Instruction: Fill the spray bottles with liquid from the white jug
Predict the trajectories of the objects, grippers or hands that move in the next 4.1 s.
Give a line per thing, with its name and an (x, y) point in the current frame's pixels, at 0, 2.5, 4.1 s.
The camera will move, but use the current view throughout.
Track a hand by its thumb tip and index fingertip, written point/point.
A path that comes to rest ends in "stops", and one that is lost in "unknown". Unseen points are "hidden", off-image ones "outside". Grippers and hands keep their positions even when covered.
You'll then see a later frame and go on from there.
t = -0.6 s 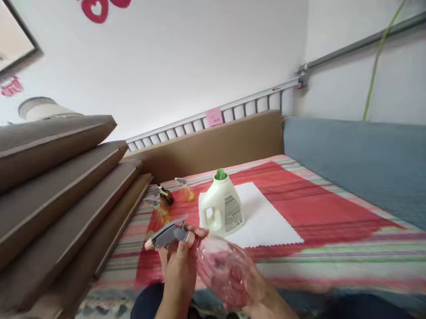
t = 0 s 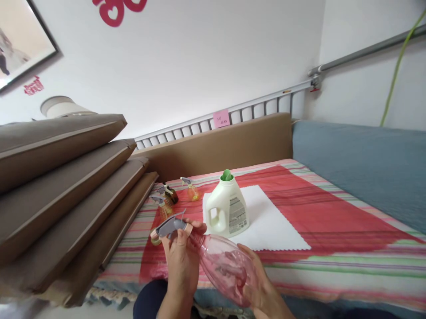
pink transparent spray bottle: (226, 268) (316, 199) (255, 180)
grey and pink spray head with tube: (170, 228) (209, 187) (215, 187)
left hand: (182, 226)/(172, 222) (219, 187)/(221, 193) (223, 188)/(226, 193)
right hand: (248, 285)/(241, 248) (344, 192)/(327, 186) (262, 190)/(253, 177)

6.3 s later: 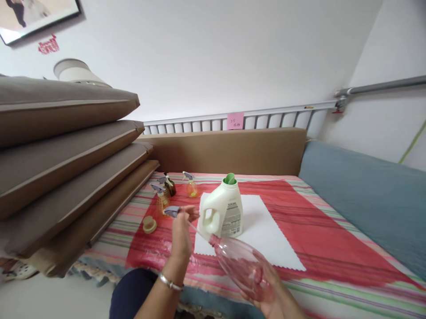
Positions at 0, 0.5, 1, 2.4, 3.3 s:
pink transparent spray bottle: (244, 266) (228, 263) (229, 265) (230, 280) (223, 283)
grey and pink spray head with tube: (173, 212) (174, 221) (179, 226) (193, 220) (185, 226)
left hand: (185, 208)/(193, 209) (183, 218)/(197, 220) (189, 223)/(205, 227) (206, 228)/(212, 243) (203, 226)/(210, 242)
right hand: (259, 257)/(255, 249) (247, 253)/(241, 243) (250, 259)/(242, 244) (247, 261)/(221, 263) (236, 268)/(217, 281)

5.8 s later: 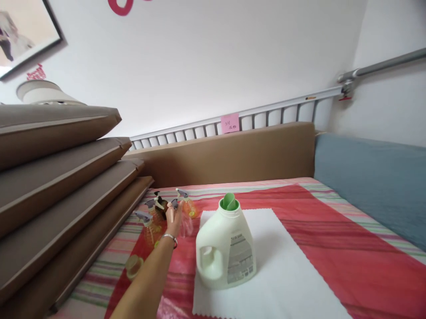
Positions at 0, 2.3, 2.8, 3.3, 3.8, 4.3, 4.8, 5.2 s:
pink transparent spray bottle: hidden (180, 228) (180, 228) (180, 228) (180, 228) (180, 228) (176, 236) (169, 237)
grey and pink spray head with tube: hidden (178, 211) (178, 211) (178, 211) (178, 211) (178, 211) (181, 214) (171, 217)

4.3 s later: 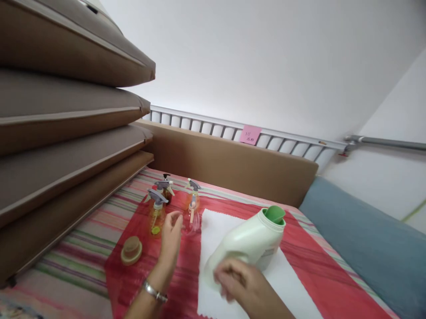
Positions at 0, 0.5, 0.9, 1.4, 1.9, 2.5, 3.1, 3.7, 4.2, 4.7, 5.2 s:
pink transparent spray bottle: (192, 222) (187, 228) (186, 228) (191, 238) (192, 241) (189, 244) (184, 241) (186, 239) (177, 236) (179, 237) (183, 239)
grey and pink spray head with tube: (193, 202) (195, 206) (196, 208) (199, 224) (204, 220) (202, 224) (199, 224) (204, 229) (190, 218) (204, 234) (160, 197)
left hand: (182, 215)/(180, 213) (187, 240)/(180, 221) (195, 241)/(178, 212) (196, 248)/(191, 219) (193, 250)/(193, 221) (192, 256)/(194, 227) (185, 246)/(187, 226) (188, 244)/(186, 220) (181, 244)/(177, 219) (179, 245)/(180, 220) (179, 236)/(172, 210)
right hand: (219, 272)/(217, 283) (186, 204)/(190, 204) (190, 207)/(192, 213) (210, 223)/(193, 227) (199, 209)/(200, 200) (198, 206)/(198, 204) (198, 207)/(197, 225) (196, 229)/(196, 214) (196, 225)/(175, 207) (186, 231)/(191, 222) (190, 245)/(196, 227)

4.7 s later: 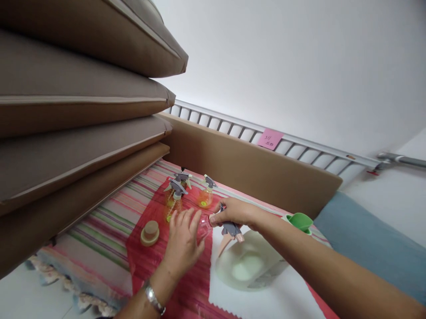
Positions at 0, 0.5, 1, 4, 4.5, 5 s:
pink transparent spray bottle: (202, 228) (206, 230) (216, 246) outside (192, 299) (208, 301)
grey and pink spray head with tube: (230, 229) (187, 187) (188, 202) (196, 243) stops
white jug with green spout: (258, 256) (258, 256) (258, 256) (258, 256) (258, 256) (277, 259)
left hand: (200, 235)/(202, 212) (205, 226)/(195, 201) (203, 210)/(209, 206) (212, 299)/(201, 279) (176, 277)/(166, 256) (201, 284)/(186, 260)
right hand: (210, 223)/(215, 215) (216, 236)/(217, 221) (230, 253)/(223, 241) outside/(241, 310) (255, 275)/(247, 258) (275, 250)/(260, 248)

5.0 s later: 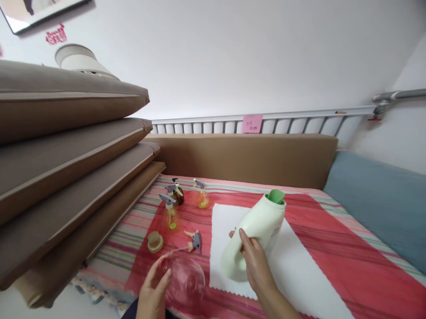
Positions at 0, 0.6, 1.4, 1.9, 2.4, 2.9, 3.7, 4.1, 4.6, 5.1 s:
pink transparent spray bottle: (183, 279) (240, 263) (247, 262) (246, 260) (247, 262) stops
white jug with green spout: (254, 237) (357, 298) (344, 307) (348, 301) (352, 304) (354, 300) (356, 296) stops
left hand: (173, 268)/(168, 254) (242, 251)/(239, 240) (253, 260)/(251, 250) (252, 260)/(251, 251) (255, 262)/(252, 251) (256, 263)/(253, 252) unknown
right hand: (242, 230)/(235, 231) (359, 282)/(399, 318) (348, 292)/(346, 290) (342, 284)/(345, 283) (338, 281)/(341, 278) (334, 277)/(342, 273) (331, 271)/(337, 266) (331, 270)/(340, 268) (330, 268)/(339, 265) (329, 268)/(337, 264)

